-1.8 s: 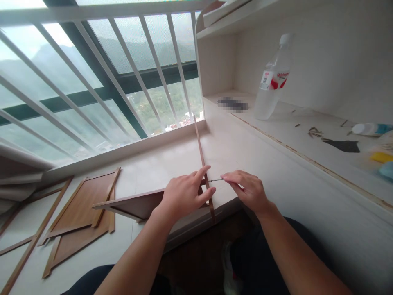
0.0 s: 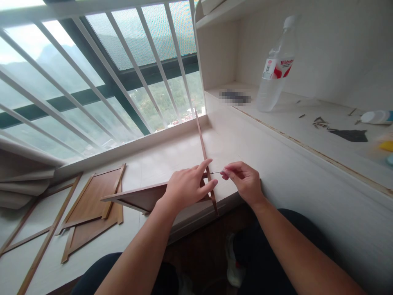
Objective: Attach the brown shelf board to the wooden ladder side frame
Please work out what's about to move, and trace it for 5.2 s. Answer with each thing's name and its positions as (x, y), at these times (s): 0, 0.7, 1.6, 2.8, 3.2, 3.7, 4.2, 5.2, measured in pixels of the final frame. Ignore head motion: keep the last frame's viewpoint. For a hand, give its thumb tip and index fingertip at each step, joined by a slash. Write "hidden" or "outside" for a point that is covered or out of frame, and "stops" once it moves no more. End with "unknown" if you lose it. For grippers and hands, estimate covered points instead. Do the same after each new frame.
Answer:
right hand: (226, 172)/(225, 169) (225, 168)/(219, 168) (226, 171)/(221, 171) (224, 170)/(223, 179) (226, 170)/(224, 180) (226, 173)/(222, 174) stops

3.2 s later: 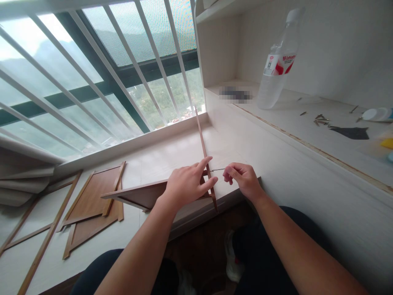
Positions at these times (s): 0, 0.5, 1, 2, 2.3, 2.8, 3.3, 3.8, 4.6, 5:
right hand: (225, 167)/(224, 177) (225, 170)/(222, 171) stops

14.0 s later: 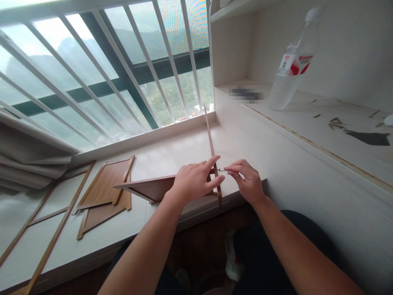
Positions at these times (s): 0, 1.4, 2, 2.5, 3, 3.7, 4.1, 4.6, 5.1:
left hand: (224, 176)/(220, 157) (224, 177)/(224, 166) (224, 177)/(224, 166) (224, 176)/(224, 165) (224, 177)/(224, 166) (224, 177)/(223, 166) (224, 177)/(224, 165) (224, 177)/(223, 165) (224, 176)/(221, 154)

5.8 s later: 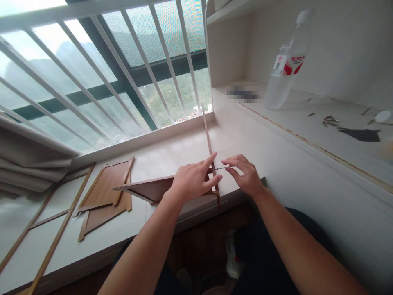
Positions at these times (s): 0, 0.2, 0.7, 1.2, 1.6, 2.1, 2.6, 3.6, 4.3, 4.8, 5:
right hand: (227, 168)/(221, 163) (228, 169)/(221, 161) (232, 168)/(223, 159) (232, 168)/(223, 166) (231, 168)/(224, 170) (230, 168)/(224, 169) (230, 167)/(225, 168) (231, 166)/(225, 166) (226, 173)/(219, 170) (227, 172)/(220, 169) (229, 170)/(221, 167)

